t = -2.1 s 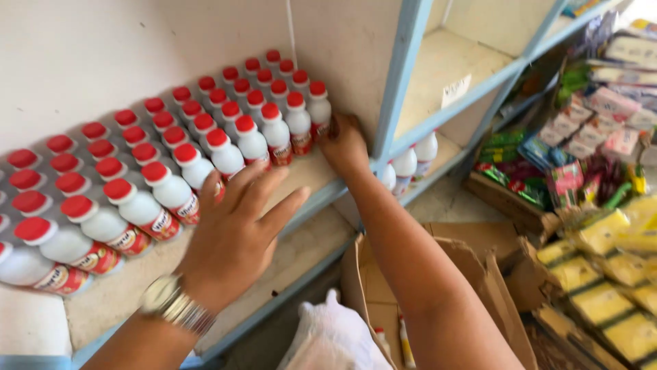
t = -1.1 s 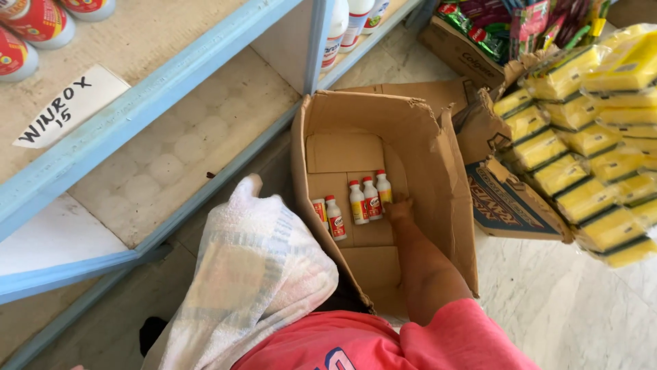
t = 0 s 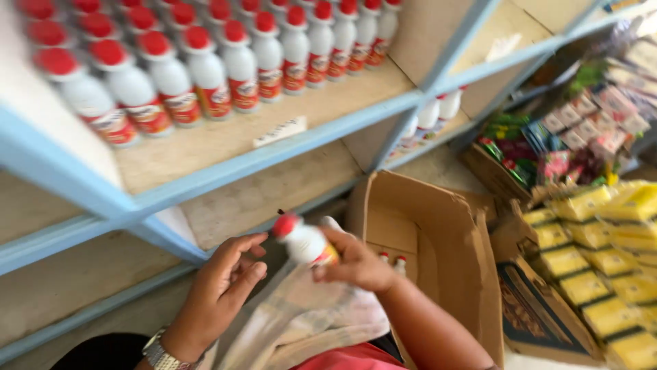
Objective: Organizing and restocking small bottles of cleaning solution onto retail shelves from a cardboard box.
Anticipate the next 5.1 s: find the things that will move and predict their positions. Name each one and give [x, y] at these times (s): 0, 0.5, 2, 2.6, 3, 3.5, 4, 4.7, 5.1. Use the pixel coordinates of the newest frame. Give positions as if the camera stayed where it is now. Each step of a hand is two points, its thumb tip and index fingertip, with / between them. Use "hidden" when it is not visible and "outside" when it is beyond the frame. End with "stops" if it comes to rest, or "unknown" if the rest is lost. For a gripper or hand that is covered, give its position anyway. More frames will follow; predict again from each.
small white Winrox bottle with red cap: [307, 243] [264, 311] [232, 244] [251, 233] [244, 280] [224, 282] [223, 281] [182, 196] [148, 146]
left hand: [262, 270]/[264, 242] [226, 273]/[224, 276] [250, 285]/[215, 239] [229, 280]/[211, 234] [213, 272]/[206, 242] [189, 266]/[182, 242] [198, 276]/[189, 249] [150, 210]/[138, 161] [134, 180]/[111, 108]
right hand: [322, 273]/[306, 236] [268, 299]/[243, 301] [215, 224]/[216, 224] [250, 238]/[239, 224] [251, 245]/[231, 272] [262, 286]/[235, 271] [240, 309]/[230, 269] [197, 219]/[191, 178] [159, 180]/[149, 134]

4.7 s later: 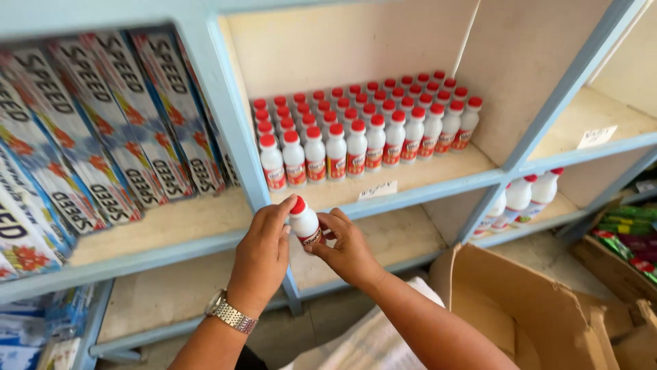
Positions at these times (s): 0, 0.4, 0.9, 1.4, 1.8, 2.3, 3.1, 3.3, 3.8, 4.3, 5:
small white Winrox bottle with red cap: [306, 225] [293, 191] [281, 185] [276, 180] [268, 182] [270, 176] [263, 173] stops
small white Winrox bottle with red cap: [482, 364] [482, 364] [482, 364] [482, 364] [482, 364] [482, 364] [482, 364] [482, 364] [482, 364] [476, 360] [382, 245]
left hand: [287, 229]/[292, 196] [280, 211]/[284, 166] [275, 208]/[274, 164] [273, 213]/[271, 165] [289, 234]/[294, 198] [292, 274]/[299, 253] [293, 284]/[298, 266] [300, 283]/[303, 267] [306, 302]/[311, 284] [308, 309]/[310, 294] [329, 295]/[332, 269]
right hand: [308, 247]/[309, 217] [290, 216]/[291, 185] [280, 207]/[280, 187] [280, 201]/[283, 185] [270, 205]/[272, 183] [272, 202]/[278, 179] [373, 251]/[374, 234] [468, 266]/[473, 258] outside outside [379, 289]/[380, 263]

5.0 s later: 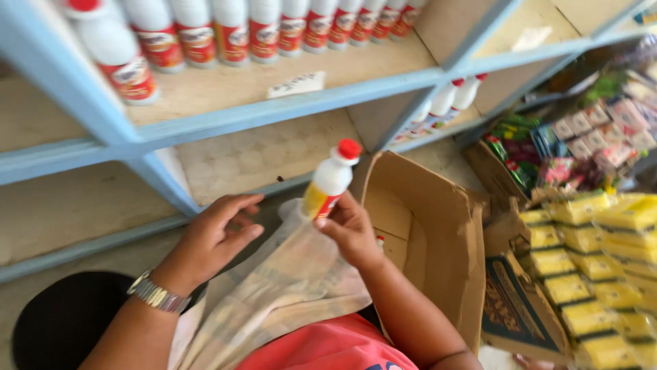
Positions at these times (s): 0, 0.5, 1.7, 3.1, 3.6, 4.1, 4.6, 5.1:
small white Winrox bottle with red cap: [330, 182] [129, 250] [133, 253] [66, 290] [65, 283] [42, 339] [82, 296] [133, 274]
left hand: [257, 229]/[259, 197] [233, 247]/[232, 211] [232, 244]/[205, 199] [183, 228]/[179, 195] [165, 210]/[146, 207] [160, 222]/[161, 219] [135, 196]/[144, 198] [174, 215]/[176, 185]
right hand: [318, 219]/[319, 187] [231, 167]/[209, 167] [203, 201]/[200, 204] [204, 287]/[191, 263] [168, 278]/[167, 251] [206, 314]/[201, 305] [180, 276]/[175, 245] [239, 221]/[195, 239]

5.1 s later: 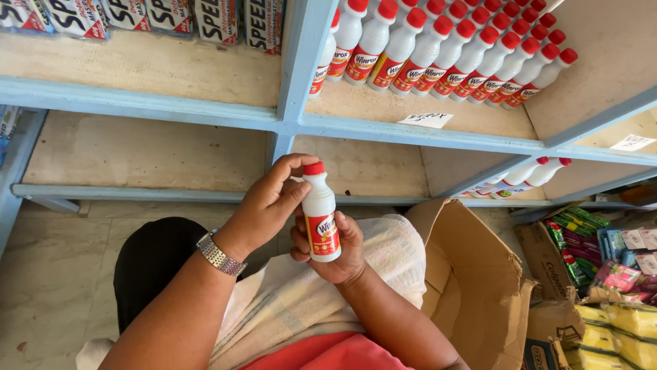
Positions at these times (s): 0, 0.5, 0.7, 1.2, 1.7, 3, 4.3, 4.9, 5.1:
small white Winrox bottle with red cap: [320, 214] [307, 204] [322, 191] [367, 115] [362, 72] [346, 62] stops
left hand: [307, 186]/[315, 163] [305, 183]/[315, 162] [315, 175]/[324, 154] [349, 119]/[386, 73] [348, 101]/[374, 31] [334, 95]/[356, 24] [325, 138]/[345, 100] [307, 177]/[321, 159] [306, 178]/[316, 163]
right hand: [343, 210]/[301, 212] [316, 218]/[312, 200] [313, 219]/[323, 191] [354, 146]/[370, 114] [349, 100]/[361, 69] [337, 92]/[348, 63] [339, 89]/[356, 58] [453, 238]/[458, 234] [431, 279]/[435, 281]

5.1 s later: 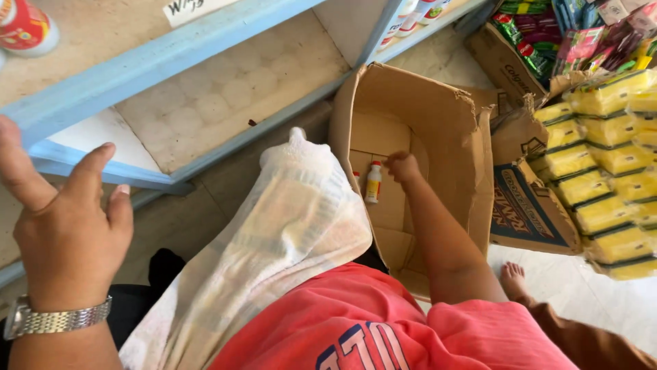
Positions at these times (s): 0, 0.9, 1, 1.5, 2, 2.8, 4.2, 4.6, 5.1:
small white Winrox bottle with red cap: [373, 182] [369, 164] [377, 142] [215, 197] outside outside [84, 302] outside hidden
left hand: [117, 190]/[107, 165] [99, 190]/[95, 177] [96, 191]/[89, 177] [182, 224]/[135, 155] [111, 264]/outside outside [81, 249]/[52, 215] outside unknown
right hand: [382, 161]/[387, 160] [374, 171]/[367, 172] [384, 156]/[375, 152] [292, 209]/[249, 182] [148, 251]/[109, 244] [141, 360]/[101, 347] [163, 246]/[147, 213] [113, 195]/[72, 117] outside

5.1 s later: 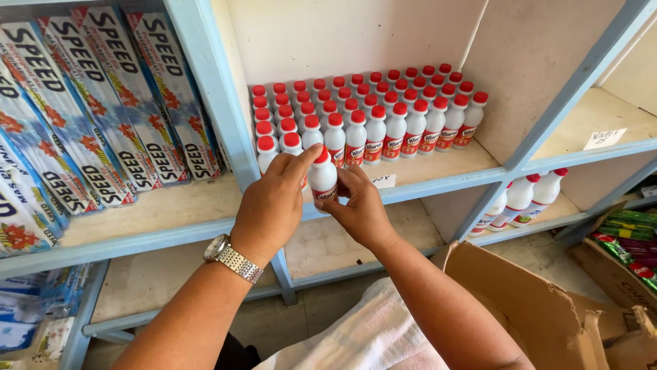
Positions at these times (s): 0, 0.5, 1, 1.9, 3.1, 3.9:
small white Winrox bottle with red cap: [322, 178] [318, 161] [313, 161] stops
left hand: [298, 182]/[317, 147] [298, 180]/[312, 131] [296, 185]/[310, 138] [296, 187]/[308, 137] [296, 188]/[307, 138] [303, 185]/[300, 136]
right hand: [317, 203]/[321, 174] [311, 183]/[319, 168] [308, 187]/[315, 164] [311, 185]/[319, 159] [322, 276]/[320, 253] [316, 216]/[316, 192]

